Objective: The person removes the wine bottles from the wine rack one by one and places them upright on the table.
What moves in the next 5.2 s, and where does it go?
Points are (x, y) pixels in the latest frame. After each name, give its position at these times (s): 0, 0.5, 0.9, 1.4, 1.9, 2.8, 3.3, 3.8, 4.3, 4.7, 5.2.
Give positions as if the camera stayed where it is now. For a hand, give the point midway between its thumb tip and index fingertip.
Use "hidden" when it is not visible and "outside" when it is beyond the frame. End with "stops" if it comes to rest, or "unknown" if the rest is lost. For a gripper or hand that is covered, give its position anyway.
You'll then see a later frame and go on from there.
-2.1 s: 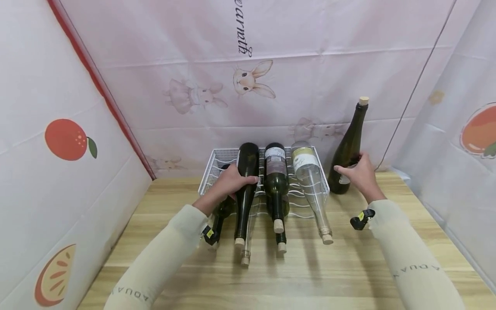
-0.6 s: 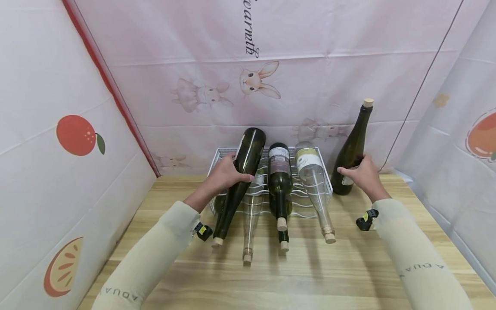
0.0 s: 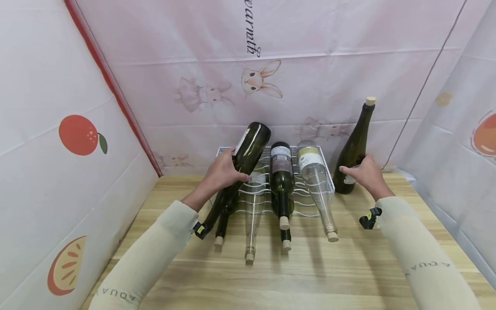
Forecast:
tall dark green wine bottle with white label: (242, 167) (240, 163) (240, 160) (239, 157) (232, 157) (231, 154) (236, 153) (241, 155) (249, 156) (255, 156) (261, 158)
left hand: (239, 162) (237, 162) (233, 160) (231, 158) (226, 155) (227, 150) (234, 149) (240, 149) (252, 153) (257, 156) (264, 159)
right hand: (347, 163) (344, 165) (350, 155) (355, 148) (353, 145) (323, 147) (305, 151) (293, 155) (285, 157) (280, 158) (281, 160)

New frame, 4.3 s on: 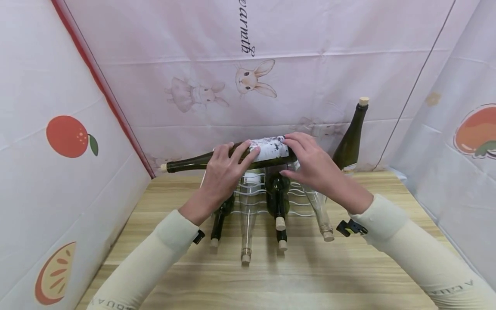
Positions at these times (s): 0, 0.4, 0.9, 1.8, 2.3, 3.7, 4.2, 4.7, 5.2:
tall dark green wine bottle with white label: (243, 156) (250, 156) (255, 158) (264, 160) (268, 160) (314, 128) (343, 123) (368, 126) (384, 138)
left hand: (246, 153) (252, 156) (259, 159) (269, 162) (272, 161) (264, 168) (266, 175) (266, 182) (274, 191)
right hand: (279, 157) (274, 158) (275, 160) (282, 163) (287, 164) (330, 149) (348, 148) (364, 152) (374, 160)

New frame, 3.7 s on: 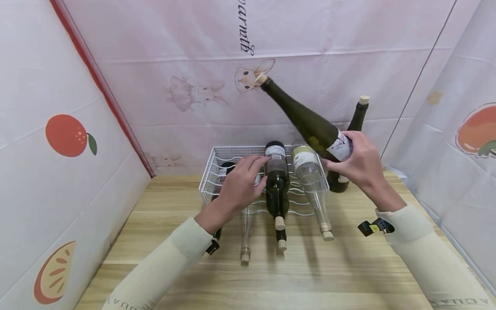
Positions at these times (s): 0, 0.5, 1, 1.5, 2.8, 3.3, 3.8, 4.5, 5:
tall dark green wine bottle with white label: (314, 127) (344, 122) (369, 125) (385, 138) (395, 160) (393, 162) (391, 160) stops
left hand: (264, 167) (265, 175) (265, 182) (273, 191) (273, 189) (272, 189) (273, 189) stops
right hand: (330, 149) (349, 147) (364, 151) (374, 159) (379, 177) (376, 181) stops

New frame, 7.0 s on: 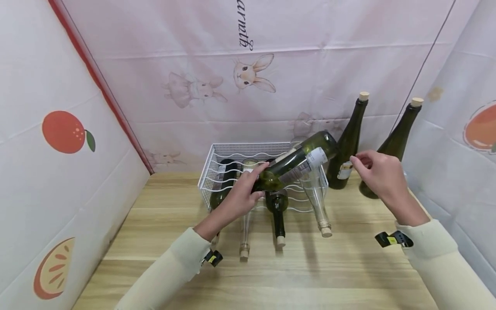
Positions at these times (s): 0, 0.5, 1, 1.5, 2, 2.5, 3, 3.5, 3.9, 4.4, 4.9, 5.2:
broad-shouldered dark wine bottle with purple label: (295, 164) (297, 168) (298, 170) (300, 170) (302, 171) (304, 170) (309, 168) (316, 166) (324, 163) (331, 160) (343, 156) (350, 158)
left hand: (262, 178) (263, 178) (262, 177) (262, 176) (265, 175) (265, 174) (269, 175) (270, 175) (270, 176) (274, 177) (279, 179) (285, 184)
right hand: (350, 159) (325, 156) (298, 175) (292, 176) (295, 166) (299, 165) (304, 163) (313, 163) (323, 163) (337, 163) (348, 166) (352, 169)

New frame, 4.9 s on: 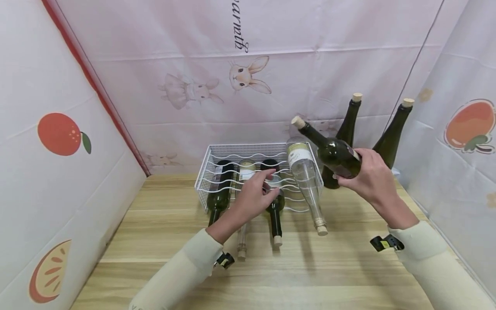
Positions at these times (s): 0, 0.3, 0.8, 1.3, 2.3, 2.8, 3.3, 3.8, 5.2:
broad-shouldered dark wine bottle with purple label: (338, 156) (345, 158) (352, 165) (357, 167) (362, 166) stops
left hand: (275, 179) (281, 184) (289, 190) (296, 193) (307, 199) (311, 198) (313, 197) (312, 199) (301, 204)
right hand: (343, 166) (347, 169) (349, 174) (352, 176) (354, 176) (354, 176) (354, 175) (353, 174) (356, 193)

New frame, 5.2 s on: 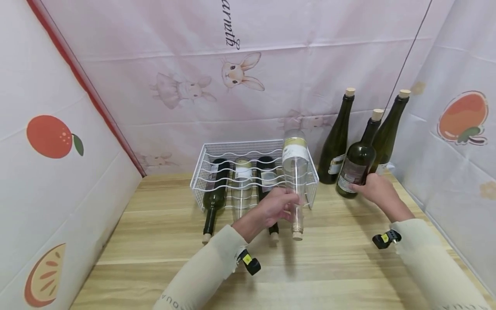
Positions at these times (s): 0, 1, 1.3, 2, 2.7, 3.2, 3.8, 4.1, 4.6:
clear glass wine bottle with yellow and white label: (295, 170) (283, 165) (282, 162) (282, 154) (290, 156) (298, 161) (302, 170) (303, 172) (303, 175)
left hand: (296, 201) (282, 199) (277, 197) (268, 192) (262, 186) (259, 184) (255, 180) stops
right hand: (352, 188) (340, 175) (330, 167) (316, 163) (304, 163) (295, 169) (293, 170) stops

